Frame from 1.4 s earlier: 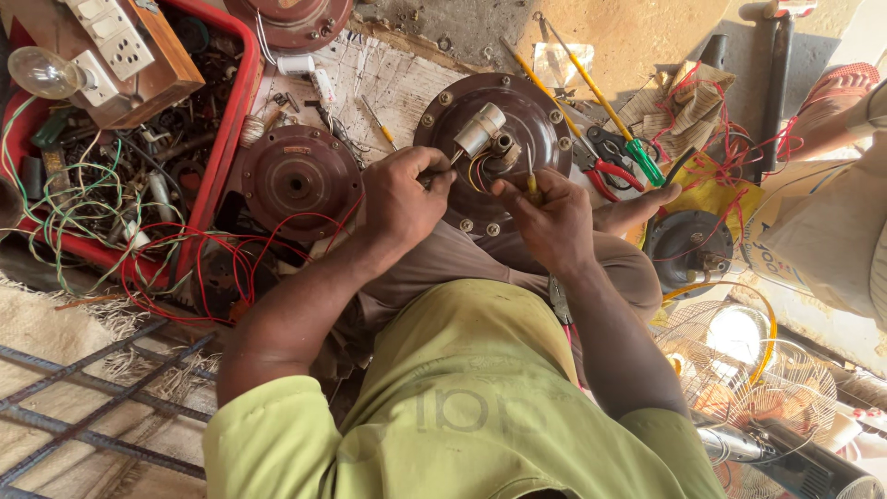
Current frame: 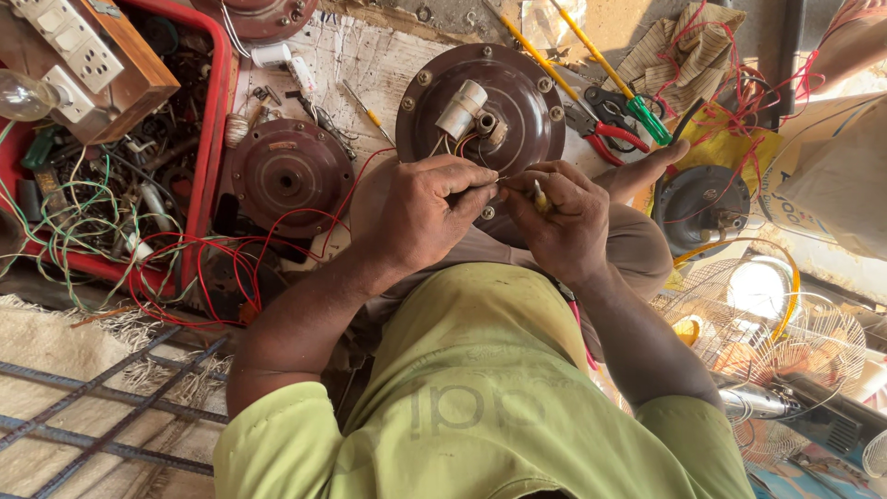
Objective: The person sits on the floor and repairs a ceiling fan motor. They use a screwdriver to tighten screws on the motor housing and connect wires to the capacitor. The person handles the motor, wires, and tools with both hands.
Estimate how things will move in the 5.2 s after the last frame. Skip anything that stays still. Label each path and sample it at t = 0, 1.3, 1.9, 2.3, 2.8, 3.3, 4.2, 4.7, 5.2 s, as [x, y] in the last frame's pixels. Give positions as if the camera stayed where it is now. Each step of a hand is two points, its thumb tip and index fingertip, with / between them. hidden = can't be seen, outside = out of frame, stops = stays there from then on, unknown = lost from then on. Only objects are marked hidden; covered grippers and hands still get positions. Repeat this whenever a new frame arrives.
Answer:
small yellow-handled screwdriver: [541, 198] [548, 177] [547, 190] [516, 167] [508, 179] [534, 152] [541, 164] [598, 159] [563, 158]
dark maroon ceiling fan motor with capacitor and wires: [481, 132] [502, 118] [500, 111] [508, 118] [498, 125] [505, 112] [511, 120] [499, 112] [495, 127]
left hand: [488, 192]/[492, 175] [506, 172]/[513, 167] [507, 173]/[512, 165] [503, 168]/[513, 160] [472, 168]/[481, 158] [497, 163]/[508, 156] [511, 163]/[521, 153] [507, 161]/[513, 149] [514, 164]/[516, 150]
right hand: [507, 194]/[510, 183] [522, 171]/[555, 160] [529, 192]/[538, 163] [500, 180]/[503, 182] [500, 185]/[506, 164] [493, 165]/[490, 179] [526, 155]/[520, 169] [567, 140]/[552, 163] [531, 148]/[524, 152]

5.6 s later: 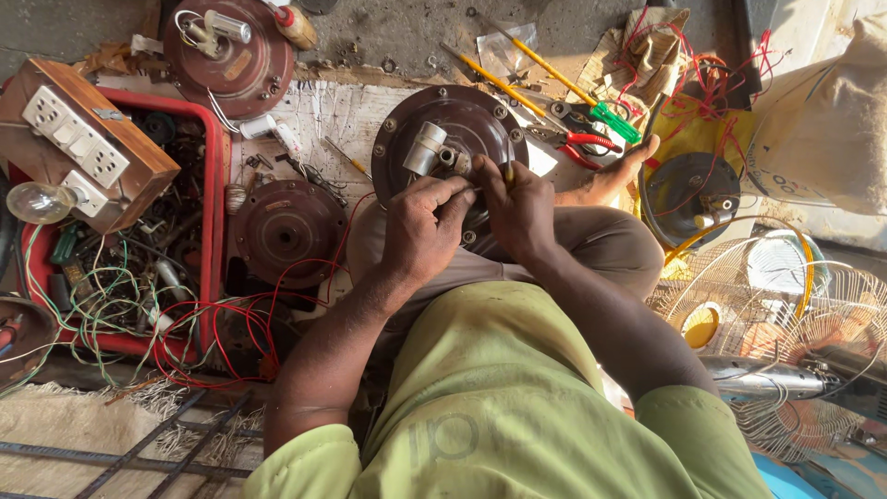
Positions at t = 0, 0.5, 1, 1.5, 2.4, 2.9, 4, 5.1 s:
small yellow-handled screwdriver: [509, 171] [514, 191] [502, 187] [533, 177] [507, 186] [546, 195] [505, 202] [514, 184]
dark maroon ceiling fan motor with capacitor and wires: [449, 161] [448, 161] [452, 166] [453, 165] [440, 168] [451, 166] [459, 175] [468, 188]
left hand: [469, 193]/[468, 183] [466, 190]/[466, 184] [464, 192]/[464, 181] [462, 187]/[469, 191] [449, 202]/[444, 184] [445, 193]/[440, 184] [440, 195]/[437, 194] [441, 182]/[439, 183]
right hand: [483, 162]/[495, 188] [491, 193]/[489, 179] [480, 181]/[483, 173] [501, 179]/[488, 180] [473, 184]/[468, 191] [543, 204]/[545, 174] [524, 201]/[519, 229] [521, 191]/[524, 185]

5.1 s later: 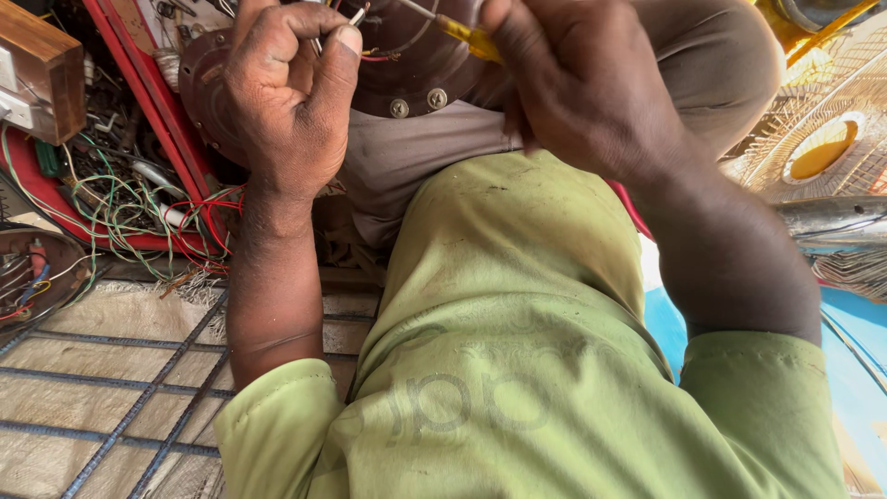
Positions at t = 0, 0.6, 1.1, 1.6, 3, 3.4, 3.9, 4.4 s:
small yellow-handled screwdriver: [462, 32] [453, 38] [452, 42] [445, 48] [437, 37] [436, 39] [450, 47] [452, 60]
dark maroon ceiling fan motor with capacitor and wires: [402, 35] [394, 55] [381, 81] [379, 66] [360, 38] [357, 31] [347, 17] [351, 19]
left hand: [349, 34]/[345, 36] [352, 43]/[348, 52] [341, 37]/[343, 72] [352, 39]/[340, 51] [340, 32]/[333, 30] [342, 30]/[335, 27] [355, 38]/[344, 29] [356, 44]/[349, 39]
right hand: [474, 48]/[485, 27] [457, 53]/[475, 49] [465, 58]/[476, 54] [469, 51]/[466, 70] [448, 52]/[466, 40] [456, 56]/[461, 55] [467, 54]/[476, 69] [470, 57]/[468, 69]

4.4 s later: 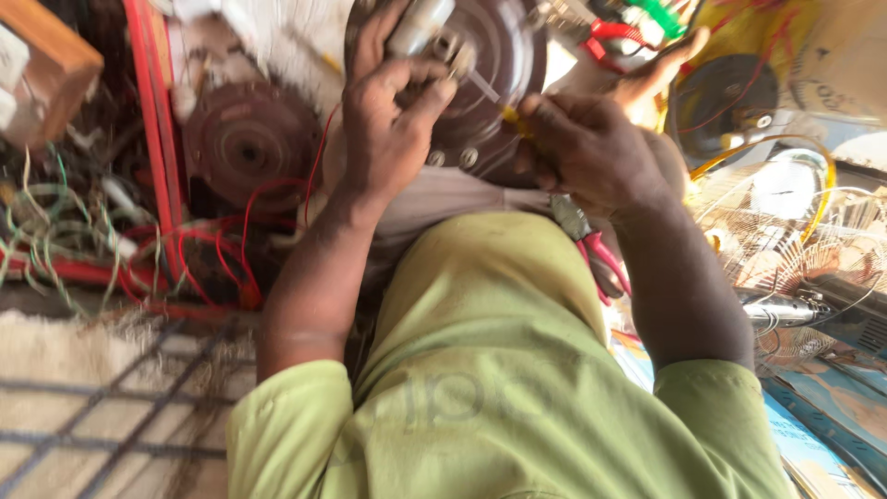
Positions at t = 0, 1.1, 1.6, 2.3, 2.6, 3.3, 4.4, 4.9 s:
small yellow-handled screwdriver: [510, 114] [496, 89] [482, 82] [493, 85] [483, 76] [492, 75] [510, 104] [522, 99]
dark maroon ceiling fan motor with capacitor and wires: [446, 72] [463, 46] [455, 48] [456, 50] [461, 46] [467, 30] [472, 24] [477, 47]
left hand: [445, 89]/[440, 85] [441, 64]/[443, 55] [438, 60]/[442, 50] [429, 62]/[429, 54] [434, 59]/[436, 52] [447, 53]/[449, 48] [478, 68]/outside [492, 47]/outside
right hand: [529, 111]/[516, 124] [508, 85]/[499, 97] [495, 89]/[485, 97] [496, 100]/[494, 78] [492, 79]/[481, 92] [505, 78]/[495, 86] [532, 129]/[518, 90] [530, 120]/[519, 89]

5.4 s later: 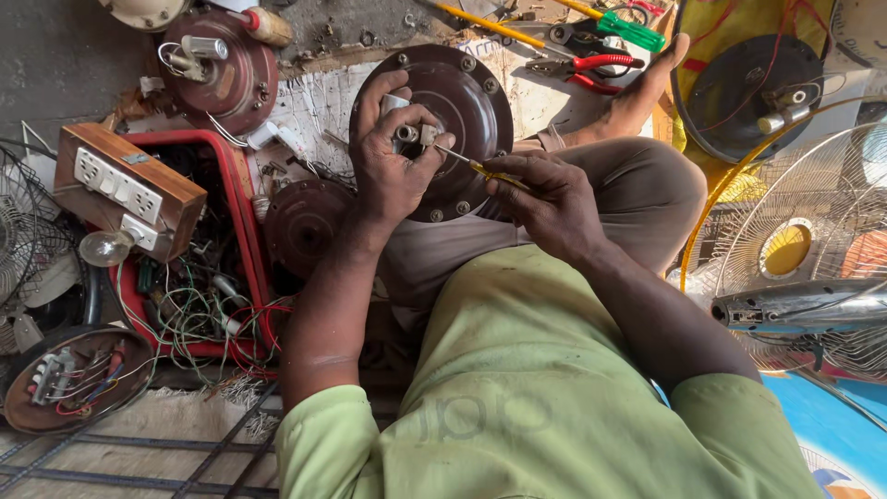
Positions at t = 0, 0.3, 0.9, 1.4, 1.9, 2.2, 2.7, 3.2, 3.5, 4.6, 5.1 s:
small yellow-handled screwdriver: [478, 168] [474, 168] [476, 170] [477, 162] [472, 164] [469, 160] [465, 166] [462, 170] [467, 170] [507, 172] [455, 212]
dark maroon ceiling fan motor with capacitor and wires: [431, 133] [432, 134] [436, 136] [440, 133] [435, 134] [429, 133] [422, 146] [419, 151] stops
left hand: [448, 142]/[431, 125] [450, 145]/[433, 130] [452, 146]/[435, 133] [454, 142]/[440, 130] [447, 141]/[433, 127] [445, 145]/[430, 133] [440, 150]/[422, 139] [440, 153]/[419, 137] [441, 157]/[419, 144] [382, 213]/[371, 205] [370, 223]/[382, 206]
right hand: [491, 188]/[483, 166] [490, 180]/[480, 163] [491, 181]/[482, 165] [487, 169]/[487, 152] [475, 175]/[472, 153] [474, 173]/[474, 157] [476, 166]/[479, 170] [472, 180]/[471, 165] [474, 168]/[474, 170] [472, 184]/[477, 176] [419, 226]/[416, 204]

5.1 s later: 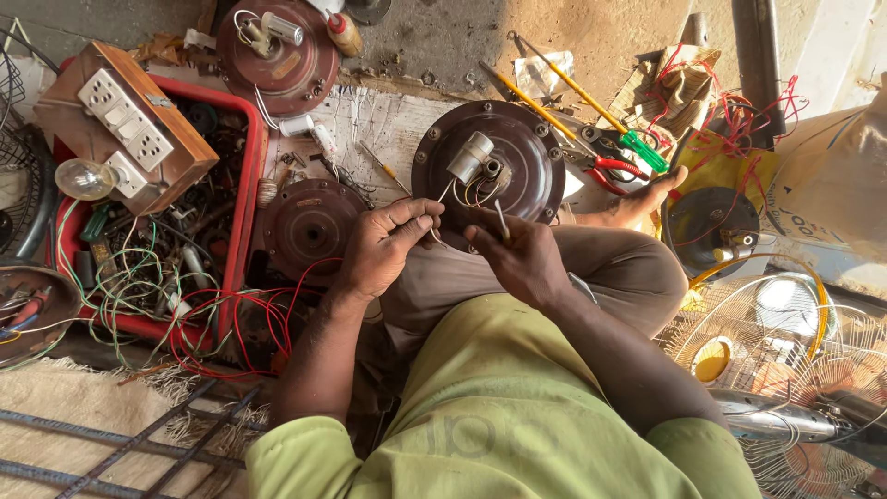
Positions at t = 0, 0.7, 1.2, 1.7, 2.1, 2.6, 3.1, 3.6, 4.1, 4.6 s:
small yellow-handled screwdriver: [506, 233] [517, 230] [526, 231] [519, 234] [517, 237] [513, 232] [510, 249] [503, 259] [509, 240] [495, 214]
dark maroon ceiling fan motor with capacitor and wires: [488, 173] [479, 172] [477, 171] [479, 171] [476, 170] [469, 171] [460, 169] [464, 170] [478, 162] [479, 154]
left hand: [428, 219]/[441, 208] [469, 227]/[465, 216] [465, 230]/[471, 222] [467, 236]/[470, 222] [466, 234]/[471, 222] [465, 233]/[469, 224] [463, 230]/[468, 220] [462, 229]/[467, 221] [472, 229]/[476, 218] [454, 208]/[454, 196]
right hand: [472, 234]/[470, 217] [480, 229]/[481, 218] [483, 234]/[482, 236] [479, 239]/[477, 238] [477, 238]/[475, 235] [483, 225]/[479, 234] [476, 234]/[474, 220] [485, 224]/[476, 231] [484, 230]/[481, 222] [476, 217]/[480, 198]

